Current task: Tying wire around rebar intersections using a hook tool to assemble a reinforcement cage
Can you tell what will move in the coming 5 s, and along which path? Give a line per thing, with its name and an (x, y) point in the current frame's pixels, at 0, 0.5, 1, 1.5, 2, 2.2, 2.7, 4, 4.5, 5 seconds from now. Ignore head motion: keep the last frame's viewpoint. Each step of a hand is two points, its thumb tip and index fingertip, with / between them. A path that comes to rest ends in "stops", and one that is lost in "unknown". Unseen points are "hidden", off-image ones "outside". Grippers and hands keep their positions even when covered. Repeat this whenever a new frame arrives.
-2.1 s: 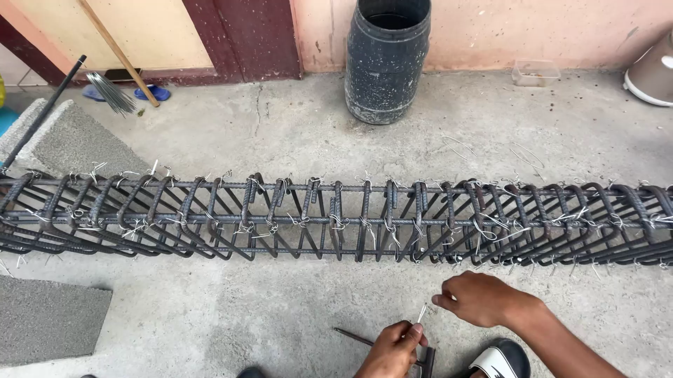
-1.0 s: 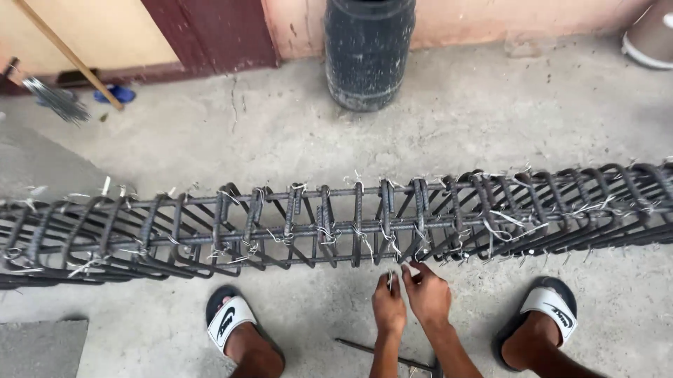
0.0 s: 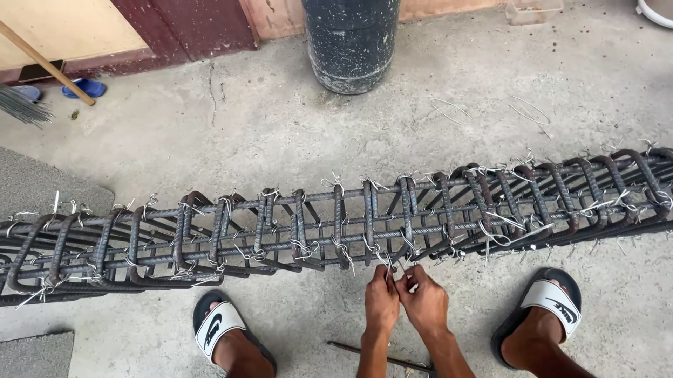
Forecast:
T-handled metal hook tool: (388, 359) (388, 359) (388, 359) (388, 359) (388, 359) (388, 359) (409, 351) (442, 321) (434, 326) (432, 316)
left hand: (392, 278)/(392, 276) (391, 282)/(392, 276) (390, 283)/(398, 273) (383, 281)/(387, 270) (398, 273)/(386, 263) (398, 272)/(387, 264) (391, 281)/(388, 266) (379, 279)/(380, 260) stops
right hand: (402, 282)/(409, 279) (402, 280)/(394, 285) (403, 278)/(402, 284) (392, 282)/(389, 293) (393, 338)/(395, 338) (395, 357)/(399, 351) (415, 358)/(417, 353) (454, 336)/(448, 333) (446, 332)/(442, 336) (453, 331)/(444, 332)

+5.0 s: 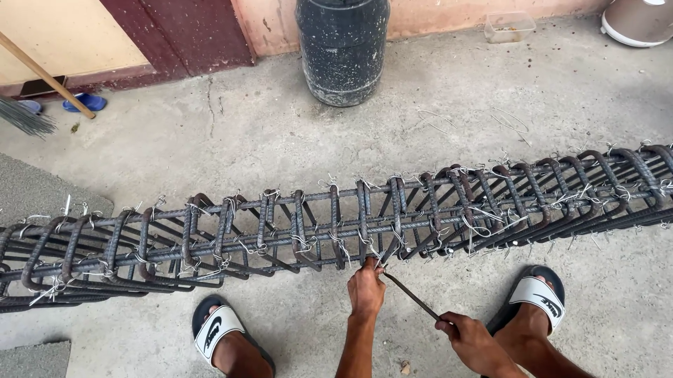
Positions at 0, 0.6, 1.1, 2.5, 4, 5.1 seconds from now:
T-handled metal hook tool: (423, 306) (434, 302) (434, 292) (460, 323) (405, 350) (405, 350)
folded silver tie wire: hidden hidden hidden hidden (375, 342) (340, 317)
left hand: (374, 282)/(375, 262) (383, 283)/(387, 269) (381, 273)/(389, 270) (380, 271)/(385, 276) (362, 308)/(380, 320) (331, 302)/(341, 307)
right hand: (446, 327)/(437, 329) (458, 318)/(455, 323) (452, 336)/(465, 322) (462, 350)/(474, 336) (386, 354)/(383, 362) (359, 334)/(360, 345)

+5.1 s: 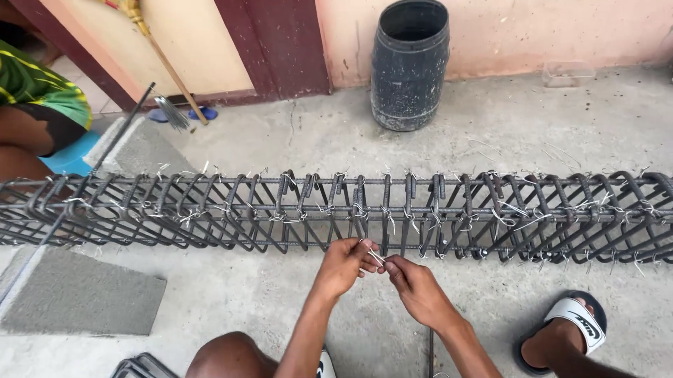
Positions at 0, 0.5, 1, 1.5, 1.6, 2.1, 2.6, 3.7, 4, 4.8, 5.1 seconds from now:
folded silver tie wire: (375, 256) (372, 259) (372, 277) (388, 283) (415, 285) (415, 261) (413, 261) (409, 262) (409, 261) (404, 257) (406, 256)
left hand: (370, 244)/(377, 252) (371, 240)/(377, 254) (376, 275)/(375, 266) (381, 275)/(376, 270) (382, 273)/(377, 270) (402, 266)/(389, 232) (404, 267)/(391, 235) (403, 270)/(379, 238) (401, 266)/(388, 255) (404, 278)/(385, 243) (403, 286)/(389, 258)
right hand: (388, 267)/(388, 279) (381, 271)/(371, 280) (385, 298)/(377, 309) (398, 303)/(389, 309) (422, 302)/(412, 302) (418, 271)/(411, 272) (420, 276)/(412, 272) (423, 276)/(420, 272) (412, 272)/(410, 271) (412, 266)/(410, 269) (411, 264)/(409, 269)

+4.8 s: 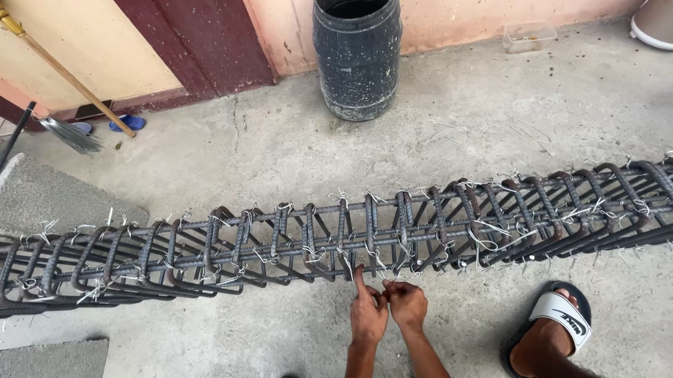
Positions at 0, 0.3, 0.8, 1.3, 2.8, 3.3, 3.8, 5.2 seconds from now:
T-handled metal hook tool: (416, 361) (416, 361) (416, 361) (416, 361) (416, 361) (416, 361) (389, 359) (410, 331)
left hand: (381, 302)/(356, 265) (380, 310)/(362, 281) (378, 310)/(369, 279) (370, 277)/(369, 295) (391, 278)/(377, 282) (379, 281)/(376, 280) (374, 297)/(372, 291) (365, 291)/(370, 289)
right hand: (388, 286)/(387, 289) (387, 284)/(385, 290) (389, 288)/(385, 287) (383, 295)/(382, 290) (385, 310)/(387, 311) unknown

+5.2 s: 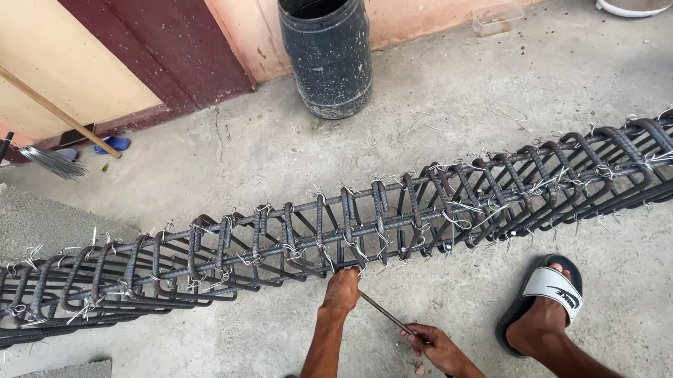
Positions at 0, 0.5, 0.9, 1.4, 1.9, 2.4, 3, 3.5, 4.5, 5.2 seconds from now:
T-handled metal hook tool: (395, 320) (397, 319) (395, 324) (367, 320) (349, 329) (349, 321) (301, 342) (371, 332) (364, 334) (387, 323)
folded silver tie wire: (355, 270) (356, 271) (361, 275) (363, 273) (365, 273) (368, 271) (366, 274) (367, 269) stops
left hand: (350, 286)/(355, 283) (353, 293)/(356, 284) (352, 292)/(364, 276) (360, 286)/(364, 269) (359, 287)/(365, 269) (367, 288)/(367, 269) (368, 284)/(370, 269) (371, 281)/(374, 271) (362, 279)/(371, 280) (365, 283)/(372, 277)
right hand: (408, 339)/(399, 335) (410, 341)/(398, 340) (420, 347)/(411, 349) (399, 333)/(415, 341) (406, 356)/(412, 335) (388, 371)/(403, 335) (374, 360)/(385, 320) (414, 371)/(397, 353) (403, 376)/(385, 352) (408, 369)/(403, 358)

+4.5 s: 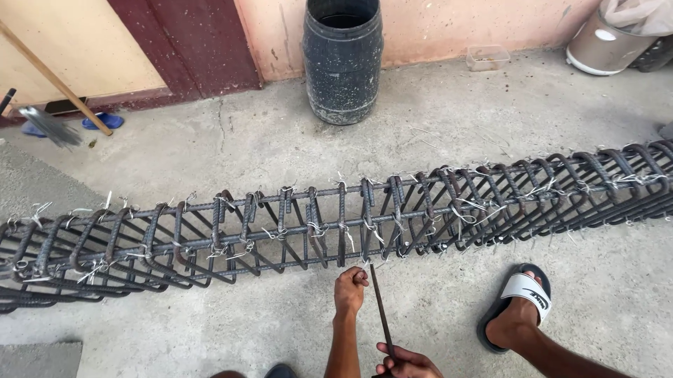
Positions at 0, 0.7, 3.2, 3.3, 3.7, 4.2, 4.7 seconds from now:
left hand: (359, 279)/(368, 279) (362, 283)/(369, 276) (379, 290)/(372, 263) (379, 291)/(376, 264) (377, 292)/(369, 264) (387, 279)/(358, 262) (362, 257)/(370, 267)
right hand: (398, 371)/(381, 348) (394, 370)/(389, 360) unknown

